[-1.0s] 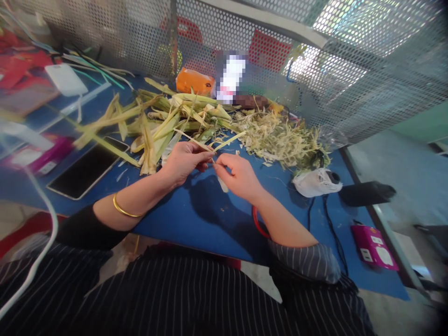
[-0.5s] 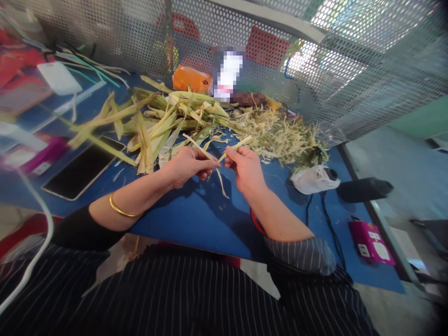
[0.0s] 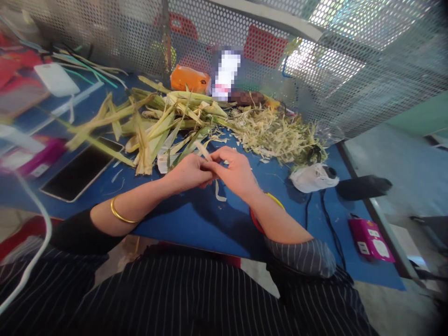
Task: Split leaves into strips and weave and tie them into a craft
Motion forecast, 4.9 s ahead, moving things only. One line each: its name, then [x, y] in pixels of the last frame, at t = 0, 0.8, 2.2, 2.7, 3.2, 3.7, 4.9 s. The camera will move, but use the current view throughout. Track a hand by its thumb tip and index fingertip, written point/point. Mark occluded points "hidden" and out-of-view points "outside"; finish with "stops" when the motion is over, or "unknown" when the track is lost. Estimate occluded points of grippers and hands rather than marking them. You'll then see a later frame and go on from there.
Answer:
woven leaf strip craft: [213, 166] [213, 150] [215, 157] [206, 151] [208, 152] [206, 154] [205, 158]
left hand: [217, 176]/[212, 183] [216, 152]/[217, 150] [220, 155]/[219, 153] [212, 143]/[207, 151] [211, 145]/[206, 151] [211, 147]/[208, 151] [217, 158]/[212, 162]
right hand: [207, 161]/[211, 165] [223, 147]/[222, 145] [220, 156]/[217, 158] [212, 158]/[217, 163] [218, 159]/[217, 160] [205, 168]/[208, 172] [218, 157]/[214, 161]

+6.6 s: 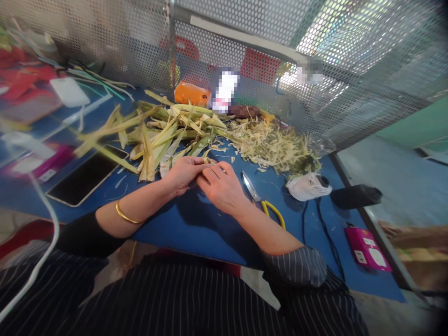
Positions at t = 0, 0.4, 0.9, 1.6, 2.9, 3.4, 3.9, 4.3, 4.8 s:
left hand: [218, 169]/[215, 169] [216, 162]/[214, 164] [209, 155]/[205, 154] [219, 172]/[218, 171] [220, 168]/[217, 169] [214, 163]/[206, 157] [215, 165]/[211, 161] stops
right hand: [202, 180]/[198, 181] [219, 162]/[219, 166] [217, 165]/[221, 145] [217, 161]/[220, 168] [217, 160]/[220, 166] [216, 166]/[212, 163] [223, 154]/[219, 162] [216, 167]/[216, 177] [217, 169]/[218, 178]

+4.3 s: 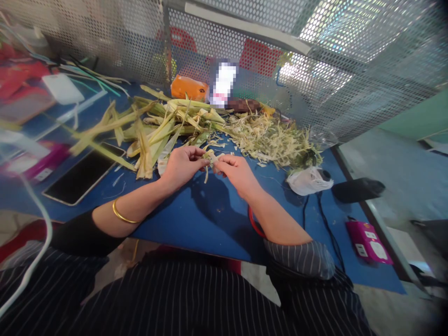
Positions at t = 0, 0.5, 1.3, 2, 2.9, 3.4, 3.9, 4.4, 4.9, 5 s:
woven leaf strip craft: [211, 160] [211, 161] [213, 161] [216, 171] [218, 177] [216, 174] [217, 178] [212, 168] [208, 161] [210, 158]
left hand: [213, 161]/[210, 157] [212, 163]/[209, 160] [212, 166]/[210, 161] [214, 173]/[214, 169] [218, 179]/[219, 184] [220, 179]/[217, 180] [224, 183]/[218, 188] [220, 172]/[213, 177] [217, 164]/[210, 168] [218, 165]/[212, 168]
right hand: [214, 163]/[215, 173] [216, 165]/[217, 174] [213, 161]/[219, 173] [214, 160]/[216, 169] [227, 148]/[226, 156] [223, 153]/[221, 158] [223, 151]/[220, 158] [221, 159]/[221, 164] [199, 180]/[198, 178] [202, 176]/[201, 175]

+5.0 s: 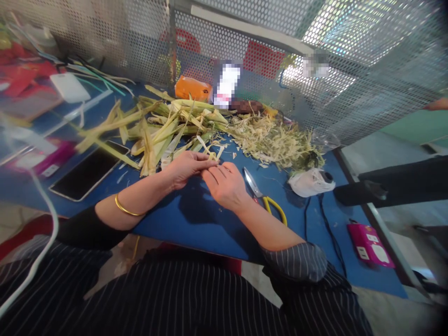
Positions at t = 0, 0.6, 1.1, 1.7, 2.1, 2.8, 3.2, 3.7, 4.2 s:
woven leaf strip craft: [213, 158] [212, 160] [212, 156] [208, 153] [214, 160] [215, 170] [219, 170] [218, 173] [215, 167]
left hand: [221, 164]/[214, 167] [216, 159]/[215, 157] [218, 159]/[214, 156] [213, 150]/[210, 151] [221, 155]/[212, 167] [221, 176]/[218, 181] [223, 173]/[218, 182] [224, 181]/[215, 188] [222, 166]/[218, 173]
right hand: [205, 175]/[204, 174] [200, 191]/[198, 189] [214, 164]/[214, 170] [217, 164]/[217, 174] [223, 154]/[226, 160] [216, 161]/[216, 160] [218, 158]/[221, 166] stops

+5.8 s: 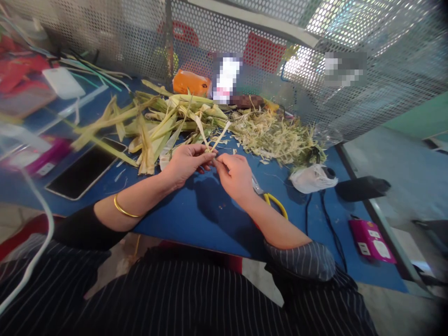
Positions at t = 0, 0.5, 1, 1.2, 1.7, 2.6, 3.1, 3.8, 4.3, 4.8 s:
woven leaf strip craft: [211, 152] [212, 153] [219, 168] [220, 171] [216, 162] [213, 154] [211, 154] [217, 167] [227, 169] [225, 169]
left hand: [219, 155]/[218, 155] [218, 152]/[214, 159] [226, 168]/[223, 176] [227, 173]/[225, 180] [220, 155]/[219, 167] [219, 155]/[217, 153] [216, 155]/[214, 153] [224, 169]/[218, 174] [222, 168]/[225, 163] [226, 168]/[225, 170]
right hand: [216, 160]/[218, 171] [220, 157]/[219, 165] [221, 156]/[223, 163] [221, 156]/[225, 165] [227, 148]/[226, 158] [209, 167]/[212, 175] [210, 166]/[214, 174] [220, 154]/[221, 165] [237, 145]/[236, 156] [230, 150]/[233, 158]

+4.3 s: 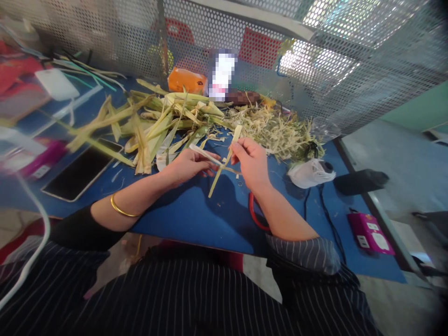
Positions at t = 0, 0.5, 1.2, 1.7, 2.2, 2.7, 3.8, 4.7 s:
woven leaf strip craft: [223, 166] [221, 166] [209, 149] [209, 148] [209, 153] [215, 173] [210, 155] [215, 158]
left hand: [219, 166]/[222, 160] [222, 165]/[222, 167] [209, 147]/[208, 148] [213, 149]/[211, 148] [214, 152]/[211, 153] [221, 173]/[219, 179] [215, 153]/[215, 156] [217, 158]/[219, 156]
right hand: [233, 141]/[232, 153] [225, 147]/[229, 154] [212, 159]/[216, 167] [213, 157]/[216, 169] [219, 150]/[221, 161] [217, 155]/[218, 154] [215, 165]/[213, 168] [221, 156]/[222, 161]

